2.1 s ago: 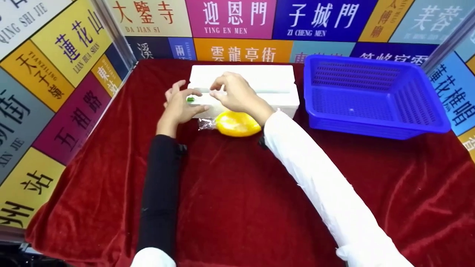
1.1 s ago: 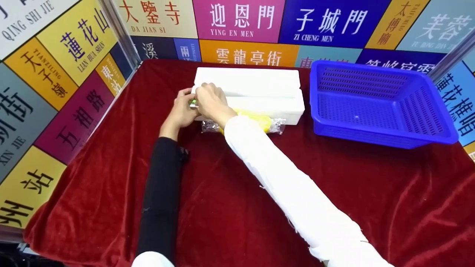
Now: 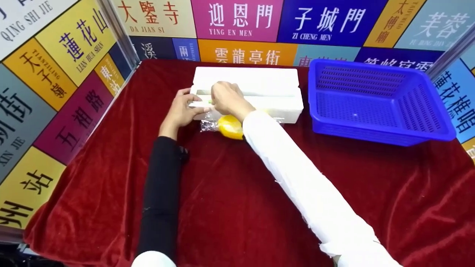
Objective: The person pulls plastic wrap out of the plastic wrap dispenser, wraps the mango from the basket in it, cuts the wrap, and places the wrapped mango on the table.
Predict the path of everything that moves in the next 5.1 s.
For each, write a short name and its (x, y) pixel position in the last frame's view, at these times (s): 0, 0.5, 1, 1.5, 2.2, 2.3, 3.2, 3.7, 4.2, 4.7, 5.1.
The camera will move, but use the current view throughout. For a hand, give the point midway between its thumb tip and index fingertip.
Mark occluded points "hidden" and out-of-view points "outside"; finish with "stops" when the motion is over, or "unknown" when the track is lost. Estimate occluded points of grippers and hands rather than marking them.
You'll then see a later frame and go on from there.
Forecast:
yellow mango in clear plastic wrap: (236, 127) (236, 127) (236, 127) (236, 127) (236, 127) (236, 127) (243, 128) (245, 130) (245, 132) (245, 133) (260, 132)
small green slide cutter: (212, 102) hidden hidden hidden (298, 107) stops
left hand: (209, 105) (209, 105) (209, 105) (210, 104) (205, 99) (205, 99) (232, 90) (247, 107) (247, 111) (248, 109) (261, 105)
right hand: (219, 101) (271, 100) (300, 99) (300, 101) (254, 119) (254, 117) (255, 125) (259, 127) (254, 125) (256, 124) (271, 118)

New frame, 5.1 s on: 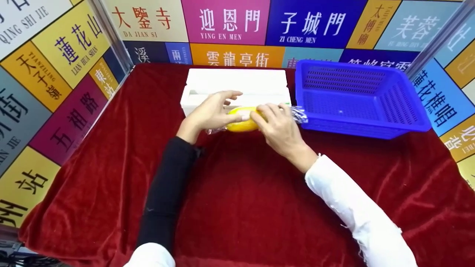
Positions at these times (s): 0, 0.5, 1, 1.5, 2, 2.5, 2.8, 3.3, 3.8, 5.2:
yellow mango in clear plastic wrap: (246, 119) (265, 118) (277, 124) (280, 120) (283, 118) (279, 119) (281, 117) (279, 116) (274, 119) (287, 136)
left hand: (250, 102) (268, 116) (280, 121) (281, 118) (282, 116) (281, 116) (291, 112) (273, 103) (259, 97) (281, 131)
right hand: (260, 114) (275, 118) (277, 105) (295, 96) (299, 97) (295, 100) (296, 99) (301, 98) (298, 102) (306, 133)

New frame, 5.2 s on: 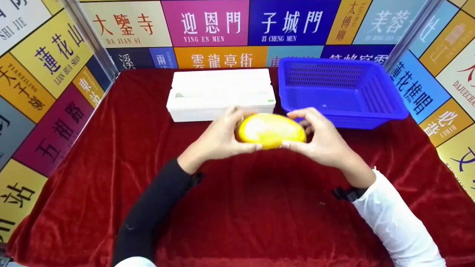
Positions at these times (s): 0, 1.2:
yellow mango in clear plastic wrap: (271, 131) (263, 160)
left hand: (264, 126) (257, 158)
right hand: (289, 127) (277, 158)

